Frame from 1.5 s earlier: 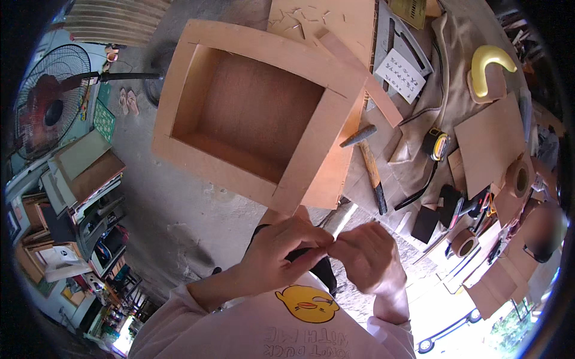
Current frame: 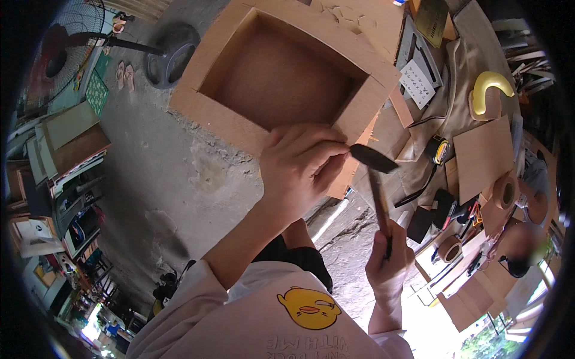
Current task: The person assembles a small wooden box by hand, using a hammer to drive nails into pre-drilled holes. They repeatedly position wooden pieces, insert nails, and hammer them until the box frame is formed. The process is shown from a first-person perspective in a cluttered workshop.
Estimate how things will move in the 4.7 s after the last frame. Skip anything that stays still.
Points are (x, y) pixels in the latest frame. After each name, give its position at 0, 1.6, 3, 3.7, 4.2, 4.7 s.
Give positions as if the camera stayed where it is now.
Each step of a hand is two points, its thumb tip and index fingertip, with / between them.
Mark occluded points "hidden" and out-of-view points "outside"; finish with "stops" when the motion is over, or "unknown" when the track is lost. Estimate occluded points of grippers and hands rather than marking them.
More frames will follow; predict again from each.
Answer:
open plywood box: (283, 79) (277, 89) (285, 86) (281, 101) stops
wooden-handled hammer: (378, 193) (397, 201) (396, 167) stops
left hand: (343, 154)/(341, 150) (332, 177)/(319, 159) (317, 194)/(330, 175) (325, 222)/(328, 207) stops
right hand: (381, 235)/(387, 225) (381, 236)/(383, 240) (398, 82)/(398, 76) (368, 30)/(365, 23) (364, 19)/(363, 13) (345, 13)/(343, 10)

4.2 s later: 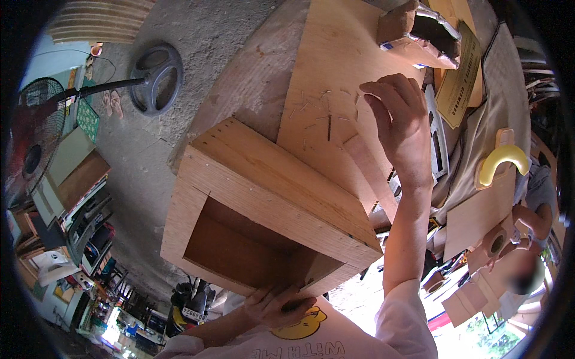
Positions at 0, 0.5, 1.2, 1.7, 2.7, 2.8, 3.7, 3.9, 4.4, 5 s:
open plywood box: (267, 220) (265, 220) (265, 218) (265, 218) (262, 269) (262, 269) (255, 263) (252, 263) (250, 268) (252, 259)
wooden-handled hammer: (374, 267) (374, 267) (374, 267) (374, 267) (374, 267) (374, 267) (362, 284) (364, 296) (366, 294) (378, 305)
small metal nail: hidden hidden hidden (322, 97) (328, 331) (327, 326) (327, 264) (328, 265) (330, 266) hidden
left hand: (307, 308)/(313, 302) (308, 307)/(312, 305) (307, 310)/(313, 305) (307, 309)/(312, 304) (322, 334)/(322, 334) (317, 327)/(319, 327) (321, 268)/(319, 267) (322, 268)/(321, 267) (326, 268)/(322, 270) (312, 268)/(305, 269)
right hand: (368, 99)/(368, 91) (342, 94)/(339, 89) (321, 106)/(308, 87) (330, 101)/(330, 95) (329, 331)/(333, 333) (332, 322)/(339, 322) (365, 296)/(370, 288) (364, 308)/(371, 301) (364, 305)/(371, 298) (368, 315)/(374, 307)

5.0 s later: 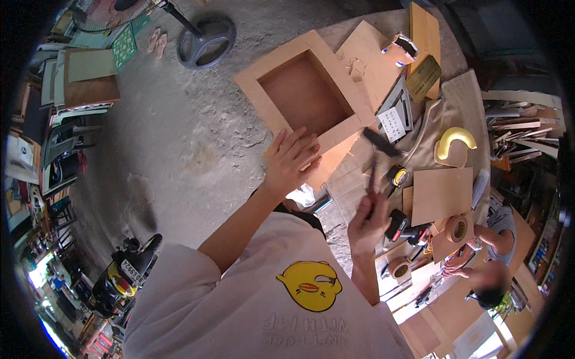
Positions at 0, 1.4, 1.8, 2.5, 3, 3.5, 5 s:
open plywood box: (305, 93) (301, 107) (301, 107) hidden hidden hidden hidden
wooden-handled hammer: (375, 171) (374, 189) hidden hidden hidden hidden hidden
left hand: (317, 160)/(316, 150) (237, 194)/(238, 179) (123, 226)/(125, 225) (153, 242)/(154, 239) (87, 229)/(92, 229) (88, 227)/(91, 227) (49, 232)/(51, 231)
right hand: (363, 198)/(368, 191) (366, 198)/(375, 199) (233, 192)/(237, 193) (98, 140)/(103, 138) (80, 171)/(82, 168) (75, 180)/(76, 177) (45, 201)/(42, 194)

